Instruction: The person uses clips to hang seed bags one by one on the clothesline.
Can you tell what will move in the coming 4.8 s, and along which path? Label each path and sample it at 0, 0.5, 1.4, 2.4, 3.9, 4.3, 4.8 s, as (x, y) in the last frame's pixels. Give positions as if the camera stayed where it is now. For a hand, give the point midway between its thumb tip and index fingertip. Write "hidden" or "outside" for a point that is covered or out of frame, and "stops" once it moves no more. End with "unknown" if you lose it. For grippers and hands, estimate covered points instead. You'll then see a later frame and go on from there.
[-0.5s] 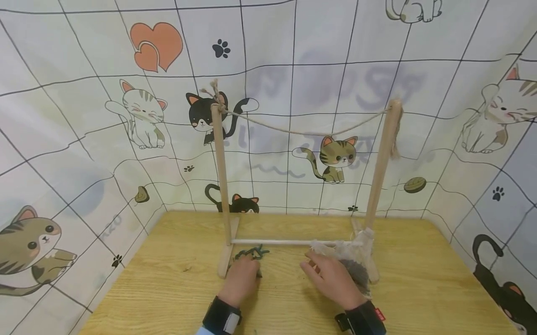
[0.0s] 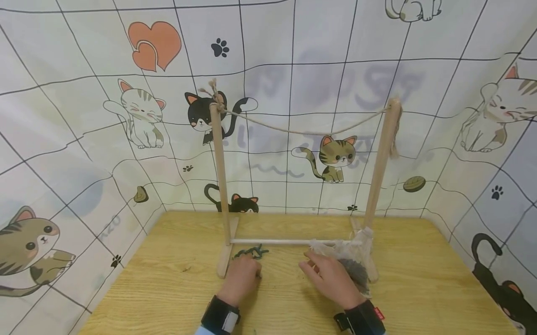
small green clip: (258, 275) (270, 258) (291, 255) (287, 254) (273, 255) (272, 255) (262, 251)
left hand: (261, 277) (279, 262) (296, 255) (290, 252) (275, 251) (273, 249) (263, 248)
right hand: (303, 258) (299, 255) (293, 260) (313, 251) (369, 244) (364, 244) (352, 247)

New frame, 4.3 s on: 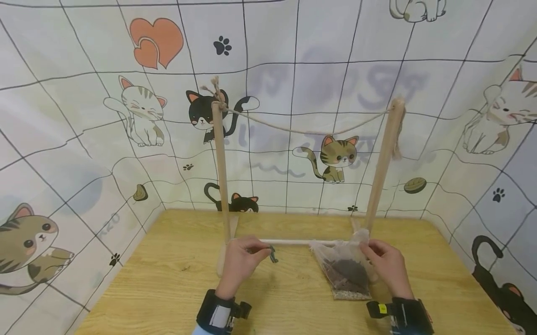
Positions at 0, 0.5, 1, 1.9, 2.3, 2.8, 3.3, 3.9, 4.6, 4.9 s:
small green clip: (273, 255) (263, 251) (255, 237) (243, 173) (240, 130) (235, 107) (238, 115) (242, 120) (242, 126) (243, 125)
mesh bag of dark seeds: (352, 262) (348, 263) (320, 263) (281, 225) (271, 206) (265, 191) (264, 185) (257, 161) (248, 159) (246, 159)
left hand: (273, 249) (263, 248) (255, 236) (244, 170) (239, 125) (232, 96) (237, 102) (241, 106) (246, 115) (248, 118)
right hand: (364, 245) (353, 248) (327, 250) (288, 207) (278, 187) (272, 172) (269, 165) (262, 138) (253, 134) (253, 135)

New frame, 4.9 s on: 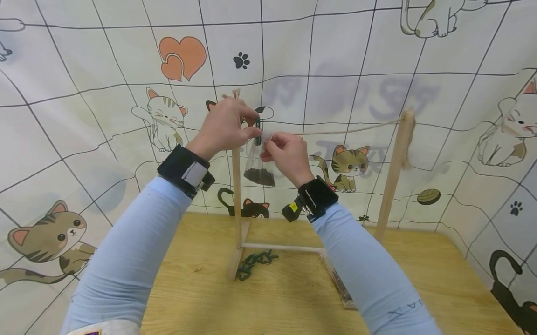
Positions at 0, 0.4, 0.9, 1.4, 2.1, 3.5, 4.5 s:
left hand: (263, 126) (263, 134) (256, 138) (250, 165) (250, 211) (265, 242) (251, 270)
right hand: (267, 142) (267, 148) (287, 165) (320, 186) (347, 226) (336, 253) (279, 268)

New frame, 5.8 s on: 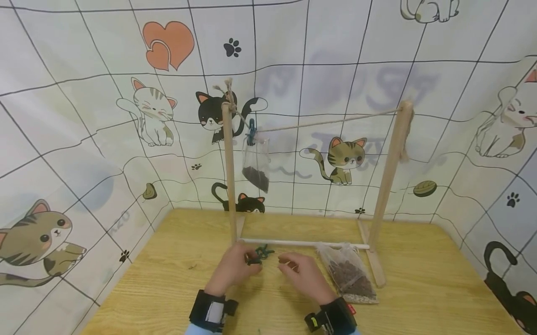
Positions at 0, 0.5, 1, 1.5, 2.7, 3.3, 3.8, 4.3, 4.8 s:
small green clip: (254, 261) (277, 250) (282, 249) (280, 252) (273, 260) (273, 263) (273, 263) (272, 263) (275, 257)
mesh bag of reddish-brown seeds: (344, 269) (344, 269) (344, 269) (344, 269) (344, 269) (329, 262) (329, 264) (336, 273) (328, 261)
left hand: (263, 265) (285, 257) (287, 256) (281, 249) (277, 253) (278, 255) (277, 256) (277, 255) (279, 248)
right hand: (280, 261) (283, 252) (285, 252) (282, 254) (328, 246) (335, 255) (334, 258) (339, 257) (331, 247)

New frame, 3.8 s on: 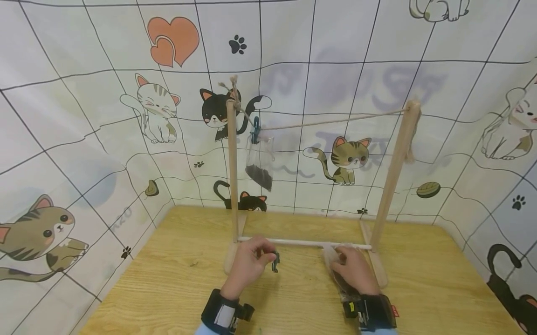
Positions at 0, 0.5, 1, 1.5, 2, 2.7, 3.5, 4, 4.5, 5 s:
small green clip: (275, 262) (275, 262) (278, 256) (282, 229) (283, 181) (278, 125) (276, 130) (280, 133) (280, 137) (277, 138)
mesh bag of reddish-brown seeds: (334, 264) (341, 273) (334, 260) (318, 254) (313, 230) (301, 187) (290, 165) (286, 159) (284, 164) (287, 168)
left hand: (279, 255) (279, 254) (282, 247) (285, 221) (287, 172) (282, 111) (279, 113) (281, 115) (287, 128) (283, 129)
right hand: (336, 258) (342, 257) (333, 247) (325, 239) (321, 213) (312, 170) (301, 147) (294, 141) (293, 146) (295, 152)

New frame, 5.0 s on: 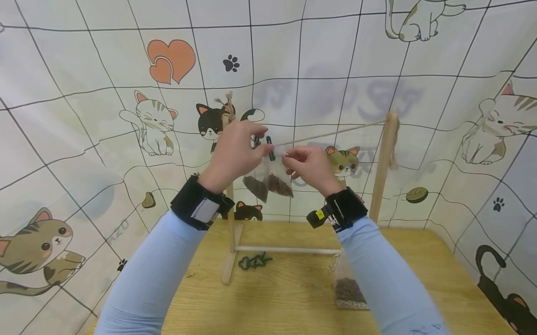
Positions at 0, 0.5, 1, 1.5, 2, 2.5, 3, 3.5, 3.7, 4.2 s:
left hand: (274, 139) (256, 160) (255, 196) (260, 225) (263, 238) (259, 241) (250, 254) (252, 265) (252, 265) (250, 272)
right hand: (287, 160) (313, 172) (335, 200) (338, 228) (339, 245) (327, 256) (297, 259) (286, 263) stops

